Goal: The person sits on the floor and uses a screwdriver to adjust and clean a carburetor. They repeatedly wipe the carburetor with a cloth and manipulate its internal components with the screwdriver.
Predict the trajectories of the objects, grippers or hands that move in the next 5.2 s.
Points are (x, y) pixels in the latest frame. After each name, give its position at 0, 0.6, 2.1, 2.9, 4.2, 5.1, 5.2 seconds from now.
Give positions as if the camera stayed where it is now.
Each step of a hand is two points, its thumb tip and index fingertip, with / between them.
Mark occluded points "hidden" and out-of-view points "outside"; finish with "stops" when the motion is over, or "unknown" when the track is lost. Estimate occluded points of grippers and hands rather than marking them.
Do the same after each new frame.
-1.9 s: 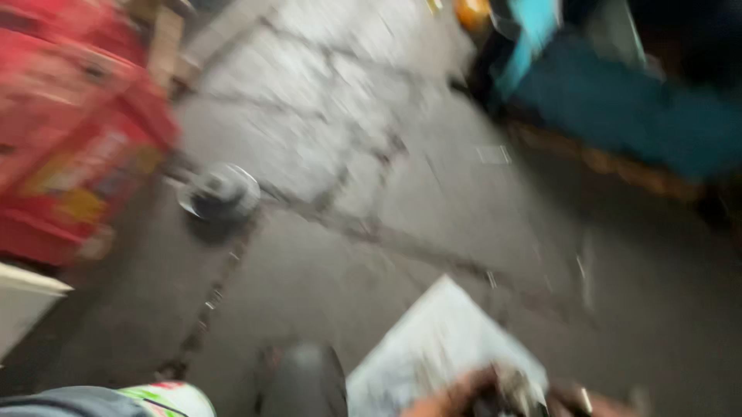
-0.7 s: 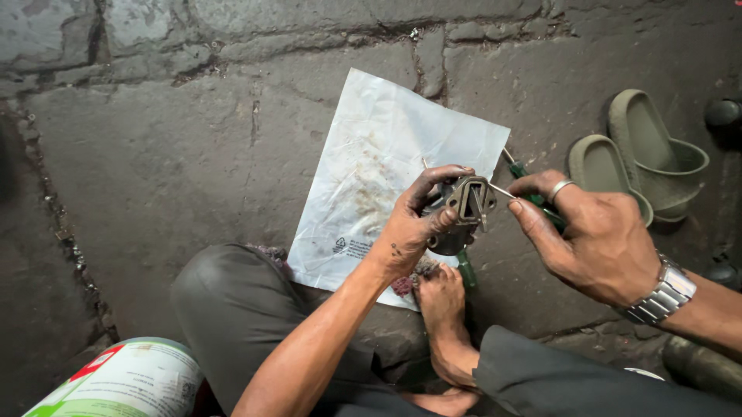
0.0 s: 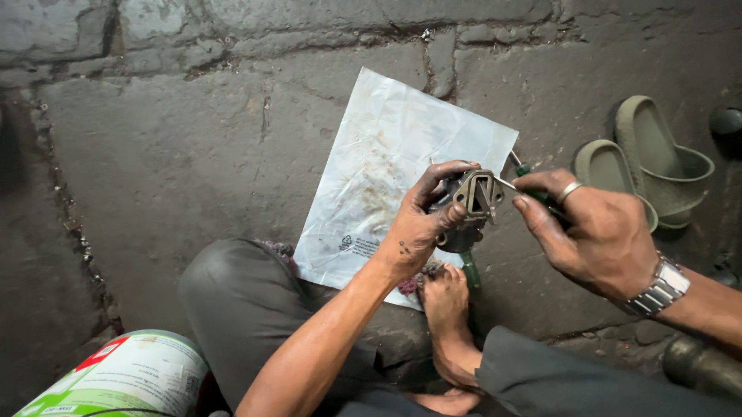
metal carburetor: (467, 208) (460, 216) (457, 224) (456, 230) (457, 225) (464, 242) (466, 242)
small green-handled screwdriver: (539, 200) (532, 201) (516, 207) (520, 222) (512, 214) stops
left hand: (462, 209)/(469, 170) (471, 224)/(470, 179) (457, 215)/(471, 188) (438, 208)/(472, 192) (449, 200)/(469, 191) (451, 215)/(479, 204) (452, 215)/(480, 202)
right hand: (521, 207)/(523, 184) (513, 214)/(511, 192) (505, 230)/(504, 200) (515, 234)/(508, 211) (500, 230)/(510, 207) (489, 253)/(494, 197) (483, 248)/(490, 194)

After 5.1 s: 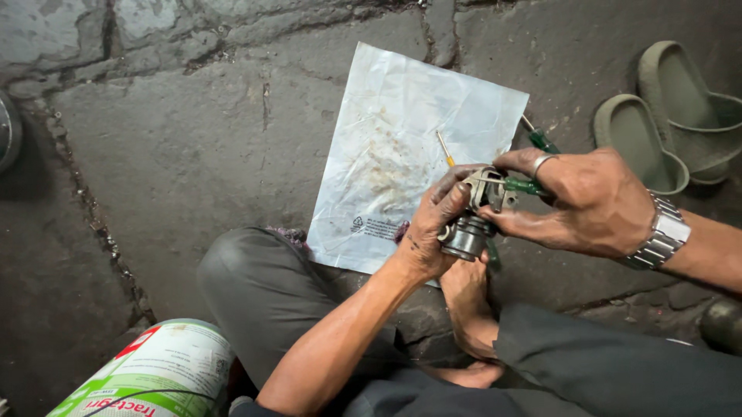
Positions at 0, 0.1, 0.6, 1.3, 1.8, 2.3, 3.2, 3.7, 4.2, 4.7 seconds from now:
metal carburetor: (475, 213) (476, 212) (465, 199) (486, 193) (486, 207) (484, 216) (476, 235) (474, 235) (468, 240) (462, 237)
small green-handled screwdriver: (518, 185) (519, 184) (526, 189) (554, 170) (549, 181) (543, 188) (573, 193) (568, 206) (567, 202) (570, 195)
left hand: (459, 186)/(489, 173) (460, 186)/(490, 171) (429, 163)/(461, 143) (507, 238)/(487, 159) (496, 257)/(495, 177) (492, 265)/(496, 188) (473, 295)/(488, 203) (473, 294)/(488, 201) (462, 298)/(479, 207) (451, 297)/(473, 204)
right hand: (501, 222)/(503, 164) (495, 218)/(499, 161) (501, 230)/(495, 155) (529, 209)/(509, 152) (534, 231)/(505, 164) (536, 241)/(510, 171) (574, 225)/(556, 187) (553, 225)/(550, 195) (547, 216)/(545, 196) (547, 208)/(541, 191)

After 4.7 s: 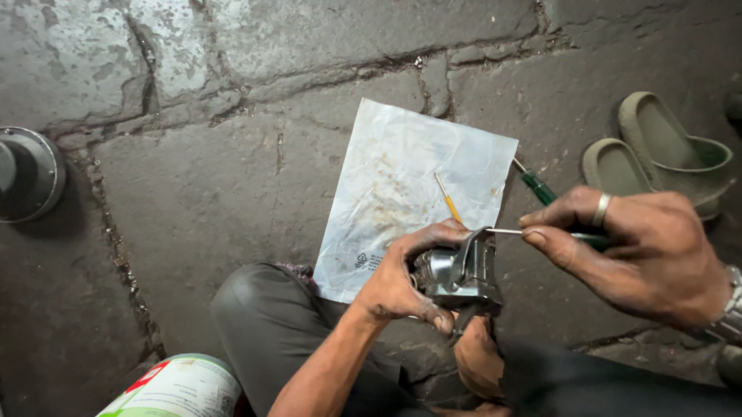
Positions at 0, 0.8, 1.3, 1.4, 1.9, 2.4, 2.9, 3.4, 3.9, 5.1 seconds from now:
metal carburetor: (459, 276) (459, 283) (454, 281) (454, 282) (471, 281) (472, 282) (460, 300) (454, 286) (416, 224) (352, 235)
small green-handled screwdriver: (554, 236) (571, 232) (539, 244) (537, 245) (557, 253) (559, 241) (552, 257) (545, 251) (602, 223) (516, 238)
left hand: (449, 333)/(469, 244) (437, 335)/(474, 260) (431, 325)/(472, 249) (433, 328)/(475, 252) (470, 337)/(476, 253) (474, 339)/(482, 249) (428, 345)/(479, 275) (429, 329)/(472, 254) (429, 257)/(409, 196) (367, 254)/(332, 204)
right hand: (534, 248)/(528, 232) (569, 247)/(555, 222) (533, 270)/(522, 231) (532, 276)/(520, 233) (544, 273)/(538, 251) (525, 248)/(536, 236) (535, 268)/(532, 264) (538, 274)/(531, 249) (577, 228)/(574, 210) (500, 234)/(501, 224)

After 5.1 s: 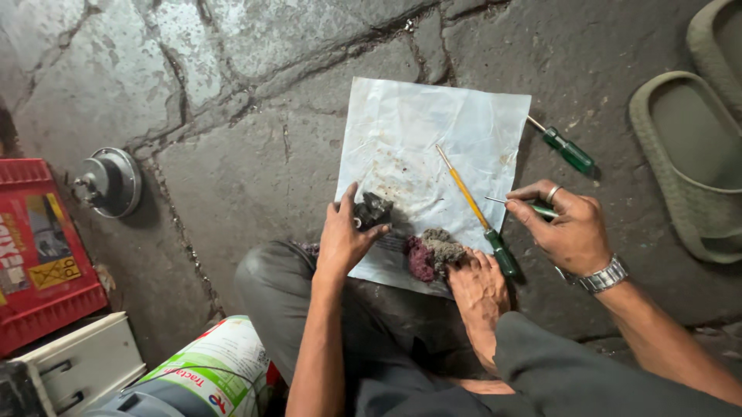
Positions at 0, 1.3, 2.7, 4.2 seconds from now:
metal carburetor: (371, 212) (432, 318) (440, 322) (434, 321)
small green-handled screwdriver: (531, 207) (520, 286) (475, 296) (497, 313)
left hand: (386, 230)/(350, 183) (436, 357)/(437, 285) (454, 343)/(426, 284) (438, 329)/(410, 285)
right hand: (511, 204)/(514, 193) (499, 287)/(493, 267) (468, 312)/(461, 282) (473, 323)/(469, 304)

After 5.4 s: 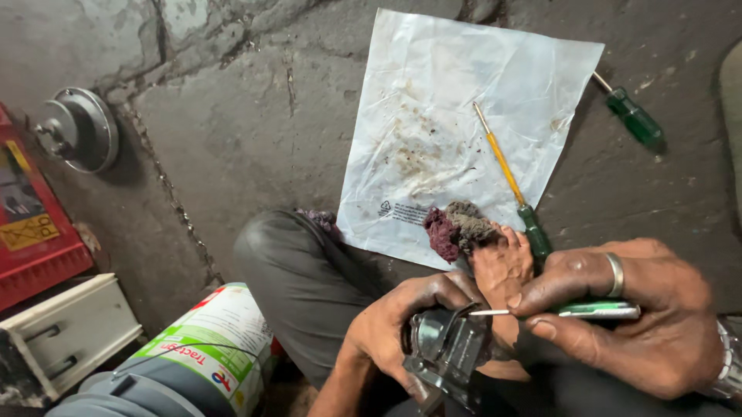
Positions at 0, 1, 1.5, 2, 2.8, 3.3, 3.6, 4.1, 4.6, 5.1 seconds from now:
metal carburetor: (446, 351) (460, 362) (479, 373) (464, 377) (478, 386) (480, 392) (466, 390) (464, 347) (454, 322) (453, 316)
small green-handled screwdriver: (568, 310) (562, 320) (577, 339) (584, 339) (570, 373) (523, 377) (554, 371) (576, 322) (564, 309) (552, 323)
left hand: (424, 402)/(465, 319) (437, 410)/(484, 331) outside/(494, 346) outside/(491, 363) outside/(512, 370) outside/(505, 372) outside/(498, 372) (455, 402)/(480, 316) (468, 376)/(463, 288) (461, 369)/(458, 283)
right hand: (544, 329)/(522, 305) (544, 336)/(519, 317) (565, 354)/(532, 334) (576, 361)/(542, 339) (567, 397)/(543, 377) (537, 401)/(514, 383) (569, 384)/(549, 367) (562, 334)/(531, 313) (555, 312)/(521, 301) (544, 320)/(513, 311)

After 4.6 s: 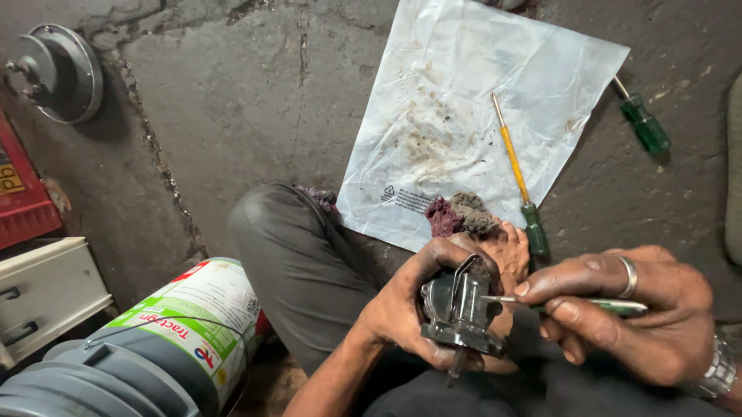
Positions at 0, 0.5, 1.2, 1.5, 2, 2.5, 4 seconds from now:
metal carburetor: (459, 310) (457, 304) (456, 303) (458, 297) (450, 274) (387, 209) (454, 268)
small green-handled screwdriver: (574, 303) (561, 316) (565, 330) (537, 320) (528, 275) hidden hidden
maroon and grey cleaning rag: (459, 217) (459, 217) (459, 217) (459, 217) (459, 217) (459, 217) (489, 196)
left hand: (469, 364)/(471, 277) (461, 357)/(466, 272) (470, 356)/(463, 272) (469, 345)/(462, 267) (460, 317)/(453, 236) (415, 240)/(383, 185) (455, 311)/(472, 247)
right hand: (564, 307)/(531, 294) (552, 314)/(523, 303) (547, 344)/(527, 315) (536, 338)/(518, 306) (536, 282)/(515, 261) (493, 196)/(486, 171) (484, 195)/(493, 178)

